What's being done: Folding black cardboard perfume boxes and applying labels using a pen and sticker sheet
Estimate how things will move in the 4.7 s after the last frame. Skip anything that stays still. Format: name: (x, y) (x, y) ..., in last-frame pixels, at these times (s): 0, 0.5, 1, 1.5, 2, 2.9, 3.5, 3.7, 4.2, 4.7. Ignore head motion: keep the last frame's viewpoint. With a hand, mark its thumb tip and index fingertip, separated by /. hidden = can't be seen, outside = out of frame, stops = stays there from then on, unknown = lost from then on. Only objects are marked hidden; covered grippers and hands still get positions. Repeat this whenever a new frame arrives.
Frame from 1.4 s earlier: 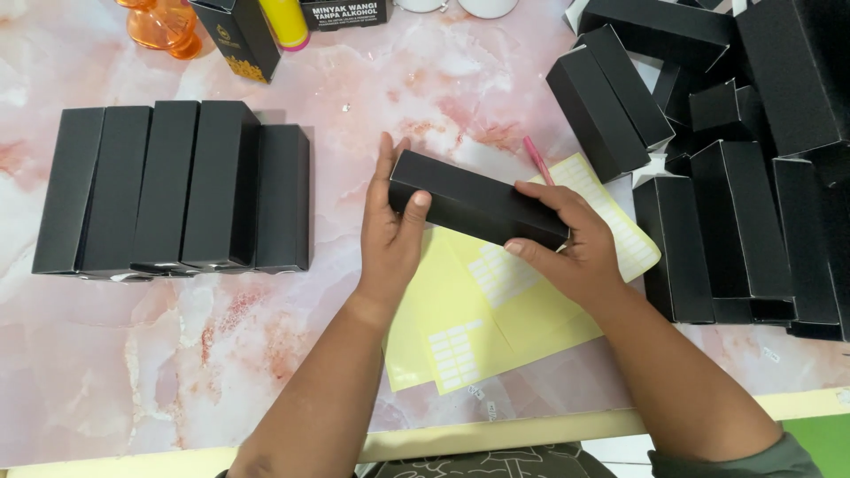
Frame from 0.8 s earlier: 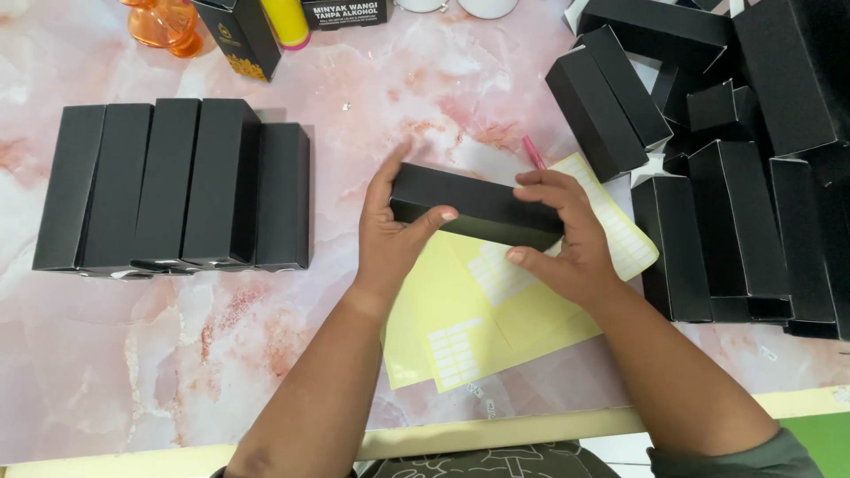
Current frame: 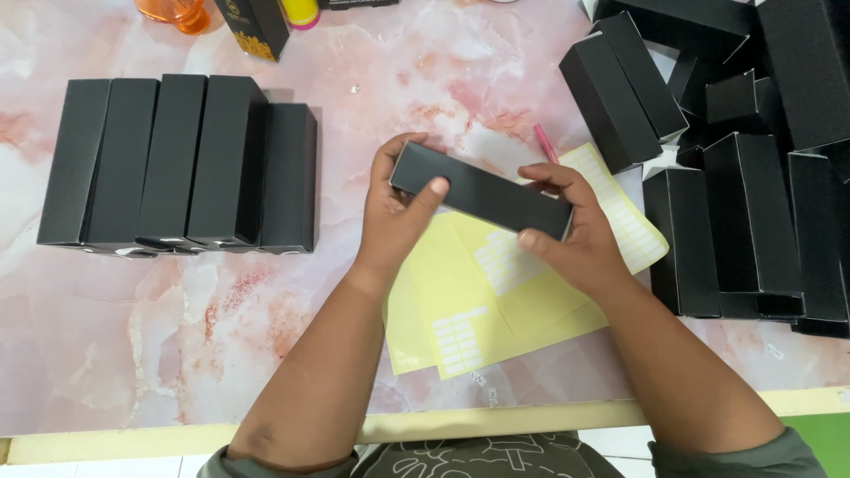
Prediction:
long black cardboard perfume box: (481, 193) (484, 195) (481, 192) (473, 195) (518, 194) (463, 189) (473, 171) (502, 173) (509, 212) (475, 203)
left hand: (445, 181)/(416, 134) (430, 167)/(420, 121) (460, 188)/(421, 128) (446, 179)/(426, 131) (521, 253)/(492, 185) (403, 158)/(392, 137) (409, 151)/(390, 130) (413, 155)/(396, 135) (464, 211)/(455, 155) (467, 210)/(396, 133)
right hand: (519, 236)/(534, 174) (493, 254)/(532, 169) (511, 228)/(513, 184) (477, 275)/(497, 193) (477, 271)/(504, 198) (497, 290)/(511, 191) (558, 215)/(561, 174) (595, 182)/(578, 156) (520, 233)/(547, 205) (494, 248)/(518, 191)

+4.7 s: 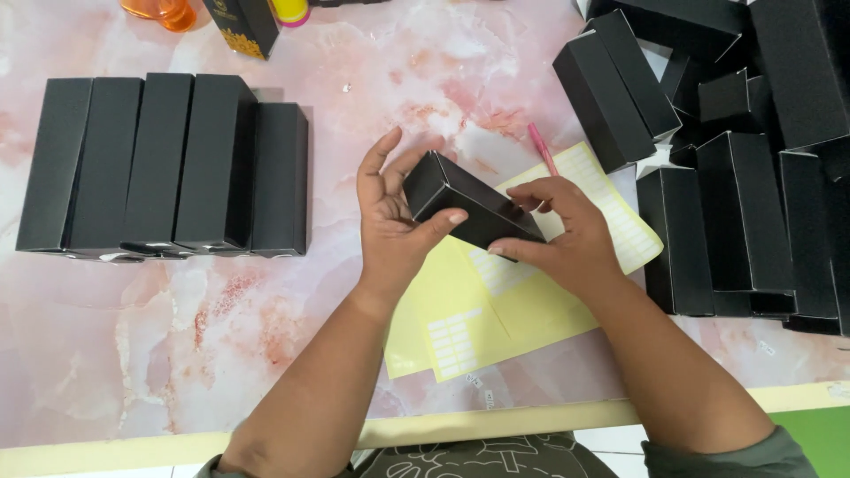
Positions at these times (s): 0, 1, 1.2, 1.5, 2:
long black cardboard perfume box: (471, 206) (508, 246) (501, 245) (496, 233) (501, 234)
left hand: (463, 213)/(391, 135) (516, 281)/(488, 205) (518, 278)/(475, 218) (522, 280)/(486, 208) (473, 252)/(488, 235)
right hand: (490, 250)/(514, 193) (493, 278)/(492, 200) (486, 279)/(510, 183) (487, 280)/(480, 215) (490, 272)/(475, 223)

